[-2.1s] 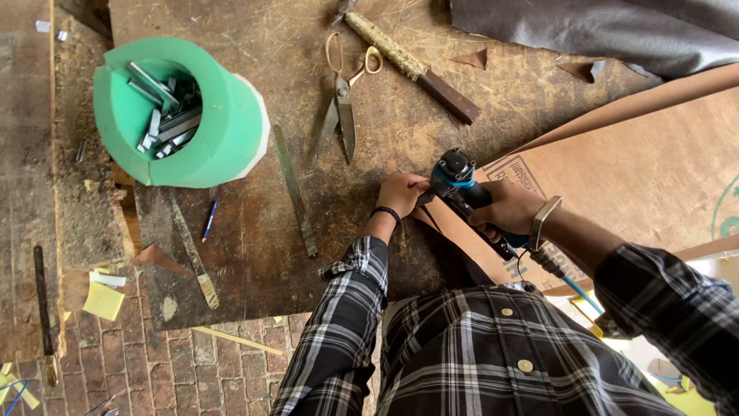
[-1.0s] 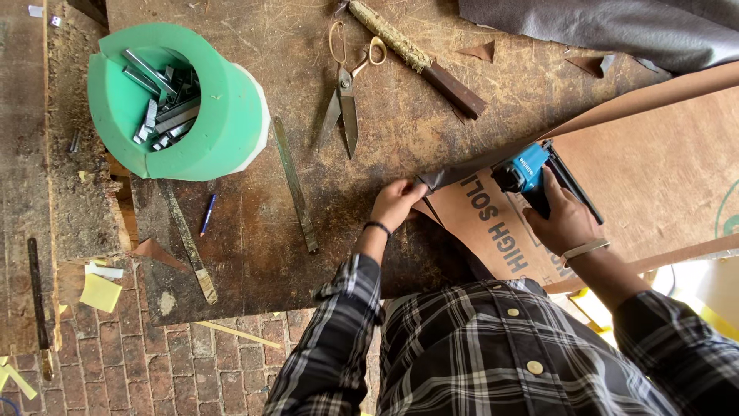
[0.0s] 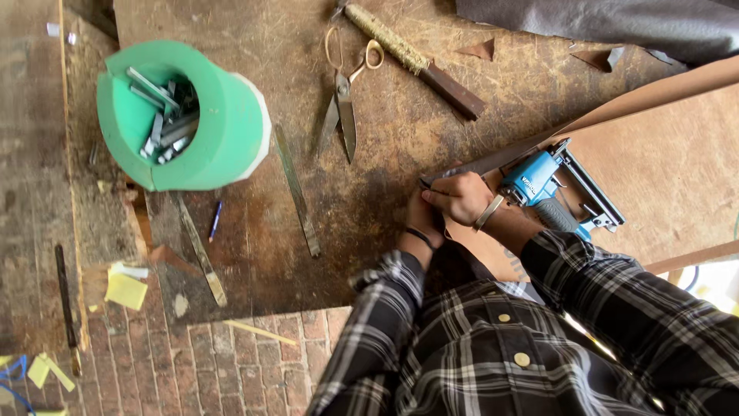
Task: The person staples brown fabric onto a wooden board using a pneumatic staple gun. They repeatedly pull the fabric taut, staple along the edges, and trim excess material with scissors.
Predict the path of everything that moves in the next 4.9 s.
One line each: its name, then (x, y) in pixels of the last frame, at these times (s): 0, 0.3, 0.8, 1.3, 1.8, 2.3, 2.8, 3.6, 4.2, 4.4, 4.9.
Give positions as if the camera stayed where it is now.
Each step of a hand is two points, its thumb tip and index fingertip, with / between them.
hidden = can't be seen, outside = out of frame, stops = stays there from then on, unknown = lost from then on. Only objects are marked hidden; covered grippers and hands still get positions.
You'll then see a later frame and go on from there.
blue pneumatic staple gun: (554, 193) (554, 193) (554, 182) (488, 192) (474, 192) (588, 211) (666, 234) outside stops
tapered wooden board with brown fabric: (658, 173) (679, 167) (680, 159) (669, 165) (662, 174) (655, 172) (580, 162) (567, 155) (584, 136) (583, 122) (583, 139)
left hand: (421, 172)/(452, 166) (418, 181)/(442, 169) (433, 177)/(428, 178) (446, 178)/(442, 176) (452, 181)/(447, 176) (410, 177)/(400, 175) (529, 189)/(531, 167) (612, 172)/(601, 146) (625, 170)/(616, 140) (610, 167)/(604, 139) (616, 205)/(616, 143)
right hand: (426, 198)/(436, 198) (427, 187)/(431, 185) (527, 211)/(563, 179) (485, 209)/(497, 210) (479, 211)/(491, 205) (564, 223)/(578, 226) (640, 244)/(642, 239) (617, 220)/(605, 232) (606, 224)/(600, 228) (592, 207)/(586, 213) (607, 192)/(600, 193)

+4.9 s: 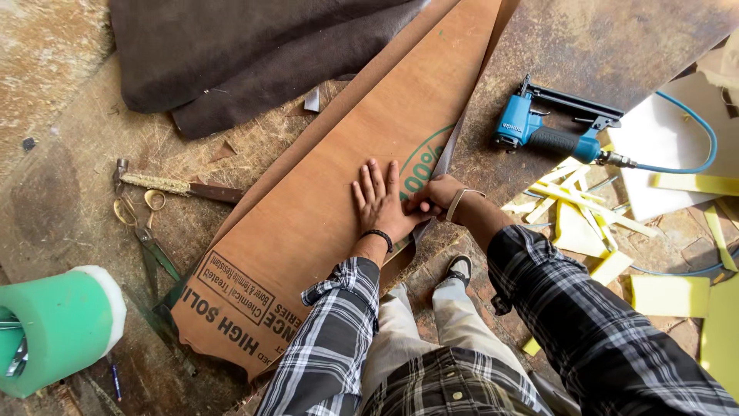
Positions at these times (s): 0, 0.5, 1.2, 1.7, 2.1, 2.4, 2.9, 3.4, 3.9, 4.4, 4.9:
blue pneumatic staple gun: (552, 125) (540, 129) (467, 210) (490, 206) (517, 184) (525, 156) (596, 70) (619, 41) (619, 41) (619, 41) (615, 31)
tapered wooden board with brown fabric: (352, 171) (349, 182) (348, 179) (344, 183) (342, 185) (345, 189) (337, 185) (341, 255) (344, 246) (329, 252) (333, 252)
left hand: (424, 206)/(387, 154) (419, 214)/(388, 158) (411, 213)/(389, 155) (409, 210)/(388, 153) (410, 187)/(389, 153) (443, 128)/(425, 101) (486, 101)/(442, 44) (479, 144)/(449, 122) (517, 117)/(479, 90) (503, 136)/(497, 122) (511, 108)/(496, 114)
right hand: (411, 198)/(407, 201) (517, 153)/(537, 104) (462, 232)/(481, 228) (480, 228)/(498, 227) (511, 206)/(522, 169) (523, 183)/(531, 144) (589, 102)/(592, 60) (541, 116)/(532, 131) (525, 139)/(531, 154) (504, 120)/(511, 130) (594, 64)/(616, 6)

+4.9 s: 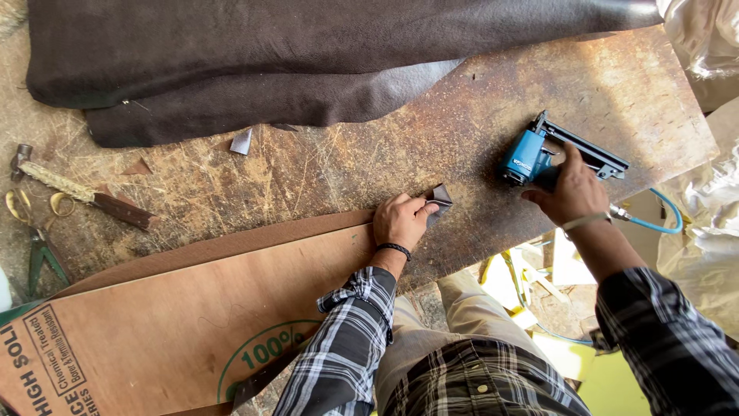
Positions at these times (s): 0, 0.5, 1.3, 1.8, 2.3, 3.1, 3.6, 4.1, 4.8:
blue pneumatic staple gun: (552, 159) (482, 228) (477, 232) (521, 164) (501, 172) stops
tapered wooden board with brown fabric: (208, 318) (199, 320) (203, 313) (194, 324) (189, 314) (171, 325) (159, 317) stops
brass-handled scissors: (38, 236) (38, 236) (38, 236) (38, 236) (38, 236) (38, 236) (38, 236) (20, 221) (290, 241)
hammer with wrapped wooden handle: (84, 193) (84, 193) (84, 193) (84, 193) (84, 193) (86, 194) (167, 164) stops
left hand: (435, 205)/(422, 204) (428, 200)/(419, 203) (431, 199)/(423, 198) (426, 220)/(413, 196) (287, 230)/(283, 226) (160, 196)/(133, 197) (82, 223)/(54, 224) (44, 228)/(23, 234) (281, 254)/(278, 243)
right hand: (521, 187)/(554, 141) (482, 248)/(495, 247) (471, 255)/(490, 262) (506, 192)/(512, 154) (388, 210)/(386, 202) (341, 223)/(337, 214) (259, 265)/(254, 261) (218, 273)/(214, 266) (331, 251)/(312, 240)

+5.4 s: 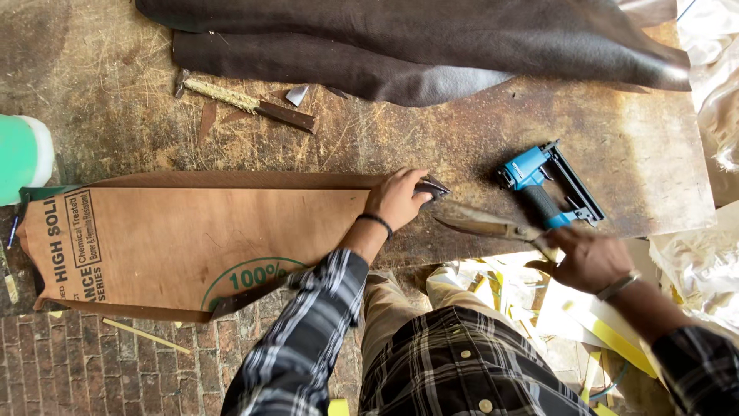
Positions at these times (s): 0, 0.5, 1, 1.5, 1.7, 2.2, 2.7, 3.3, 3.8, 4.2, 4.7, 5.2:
blue pneumatic staple gun: (547, 187) (547, 187) (547, 187) (547, 187) (547, 187) (547, 187) (547, 187) (547, 187) (547, 187) (547, 187) (494, 216) (484, 225)
tapered wooden board with brown fabric: (225, 240) (239, 239) (236, 250) (246, 252) (244, 247) (236, 244) (213, 233) (254, 212) (262, 200) (254, 202) (254, 211) (240, 227)
brass-handled scissors: (514, 231) (511, 188) (486, 191) (469, 199) (477, 209) (463, 192) (439, 136) stops
triangular brown fabric scrap: hidden hidden hidden hidden (421, 200) (370, 121) (340, 63) stops
left hand: (431, 193)/(428, 174) (434, 185)/(446, 184) (436, 198)/(439, 194) (433, 187)/(429, 185) (424, 180)/(417, 176) (361, 128)/(349, 116) (449, 204)/(446, 207) (450, 187)/(451, 186) (454, 179)/(453, 182) (449, 189)/(449, 189) (448, 193)/(444, 195) (449, 196)/(450, 199)
right hand: (530, 262)/(542, 237) (529, 209)/(535, 179) (511, 198)/(516, 180) (490, 206)/(493, 189) (492, 221)/(495, 204) (470, 216)/(491, 215) (478, 206)/(475, 205) (458, 209)/(457, 206) (464, 192)/(475, 173) (531, 192)/(559, 169) (486, 227)/(495, 236) (472, 231)/(484, 237)

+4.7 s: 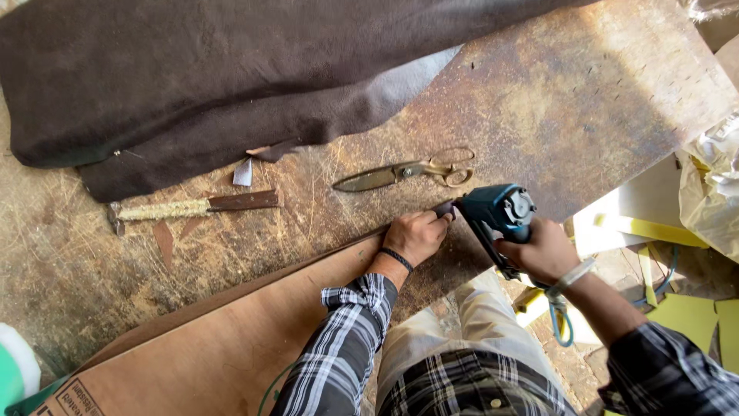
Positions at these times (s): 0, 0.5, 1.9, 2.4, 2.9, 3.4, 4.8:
blue pneumatic staple gun: (502, 222) (490, 233) (541, 163) (532, 180) stops
tapered wooden board with brown fabric: (254, 341) (248, 363) (244, 387) (265, 367) (265, 354) (277, 354) (274, 347)
brass-handled scissors: (408, 171) (408, 171) (408, 171) (395, 171) (536, 103) (575, 142) (592, 171)
left hand: (445, 223)/(442, 226) (446, 222)/(449, 224) (453, 216)/(448, 204) (486, 199)/(492, 196) (484, 182)/(475, 183) (477, 181)/(473, 183) (435, 152)/(434, 151)
right hand: (501, 243)/(514, 246) (489, 253)/(503, 252) (515, 180)/(512, 155) (434, 159)/(419, 155) (551, 122)/(556, 109) (565, 138)/(562, 111) (535, 158)/(543, 143)

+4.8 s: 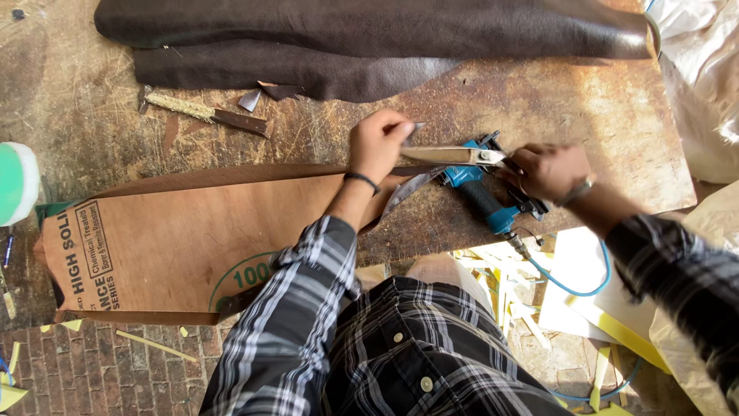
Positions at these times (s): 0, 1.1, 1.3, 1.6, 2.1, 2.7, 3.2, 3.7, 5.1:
tapered wooden board with brown fabric: (225, 240) (225, 240) (225, 240) (233, 249) (231, 252) (240, 216) (247, 204) (246, 196) (210, 92)
brass-handled scissors: (483, 156) (266, 128) (194, 149) stops
tiny brown fabric snippet: (416, 126) (259, 214) (260, 204) (260, 207) (261, 212) (262, 225) hidden hidden hidden
left hand: (407, 127)/(407, 127) (258, 213)/(261, 211) (260, 205)/(263, 203) (261, 203)/(263, 202) (259, 210)/(263, 210) (266, 226)/(263, 214) (256, 264)/(266, 272) (233, 279)/(231, 285) (49, 8)/outside
right hand: (499, 170)/(513, 162) (387, 135)/(381, 122) (381, 166)/(382, 161) (402, 220)/(411, 222) (381, 233)/(389, 243) (374, 183)/(377, 194) (372, 173)/(383, 184) (270, 187)/(267, 164) (277, 144)/(281, 147)

